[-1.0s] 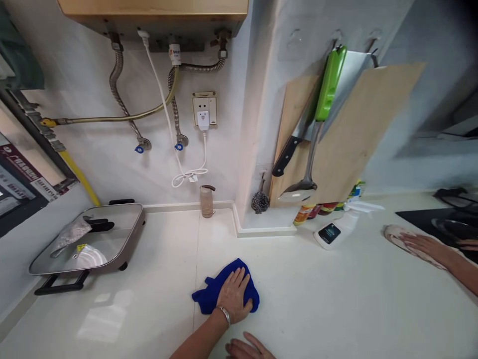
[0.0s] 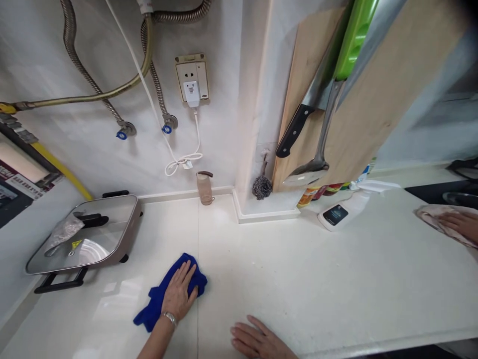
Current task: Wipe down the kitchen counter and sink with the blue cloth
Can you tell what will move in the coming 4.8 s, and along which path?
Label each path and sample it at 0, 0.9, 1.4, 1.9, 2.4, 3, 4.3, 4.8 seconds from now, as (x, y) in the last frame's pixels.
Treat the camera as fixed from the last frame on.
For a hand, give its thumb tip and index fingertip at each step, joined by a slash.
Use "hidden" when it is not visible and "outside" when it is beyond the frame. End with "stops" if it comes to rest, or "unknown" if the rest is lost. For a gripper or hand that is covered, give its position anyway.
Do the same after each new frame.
blue cloth: (172, 291) (141, 250) (143, 243) (165, 235) (193, 243) (230, 292) (159, 265) (172, 243)
left hand: (192, 285)/(195, 266) (158, 234)/(153, 228) (156, 225)/(146, 223) (179, 221)/(171, 216) (211, 236)/(204, 225) (254, 308)/(253, 277) (176, 250)/(168, 241) (187, 230)/(178, 223)

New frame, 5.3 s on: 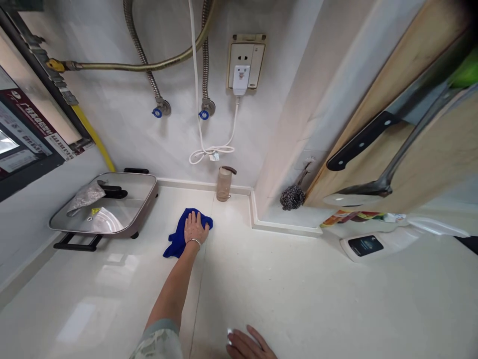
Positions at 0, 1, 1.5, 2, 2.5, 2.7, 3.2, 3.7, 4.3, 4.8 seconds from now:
blue cloth: (187, 231) (225, 278) (213, 311) (200, 307) (203, 294) (222, 289) (216, 251) (216, 227) (233, 234) (250, 257)
left hand: (206, 224)/(198, 214) (246, 291)/(249, 266) (233, 328)/(241, 297) (216, 326)/(230, 296) (221, 311)/(232, 281) (238, 310)/(249, 281) (234, 256)/(236, 240) (233, 221)/(225, 211) (253, 233)/(245, 219) (271, 265)/(267, 244)
right hand: outside/(227, 348) (241, 357)/(229, 349) (238, 356)/(228, 347) (242, 355)/(230, 347) (244, 355)/(230, 347) (243, 355)/(230, 347) (242, 356)/(231, 346) (244, 356)/(232, 345) (240, 354)/(232, 346) (240, 358)/(230, 346)

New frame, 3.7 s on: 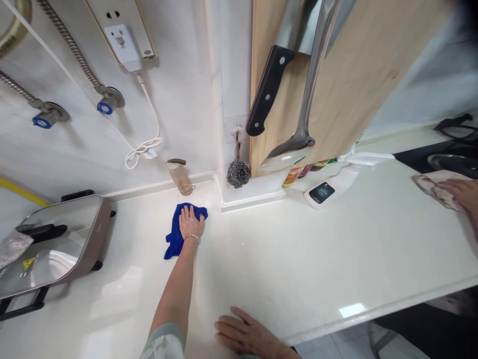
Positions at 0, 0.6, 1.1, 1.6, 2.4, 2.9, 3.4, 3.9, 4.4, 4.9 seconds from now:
blue cloth: (184, 227) (204, 228) (223, 245) (235, 271) (212, 295) (185, 275) (203, 232) (217, 236) (259, 262) (248, 304)
left hand: (200, 216)/(191, 207) (222, 220)/(212, 209) (244, 245)/(237, 226) (260, 288)/(259, 259) (234, 309)/(239, 281) (205, 273)/(206, 253) (223, 229)/(218, 214) (237, 230)/(224, 216) (287, 281)/(280, 250) (275, 330)/(272, 291)

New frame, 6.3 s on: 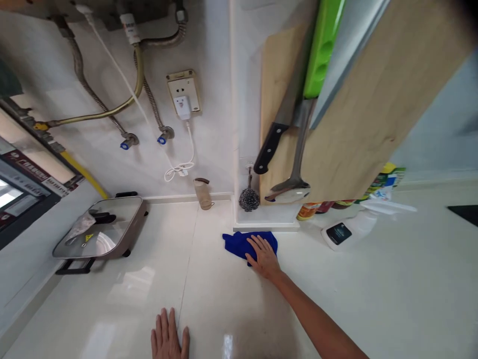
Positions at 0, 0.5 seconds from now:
blue cloth: (251, 245) (326, 263)
right hand: (248, 254)/(248, 239) (313, 265)/(321, 252)

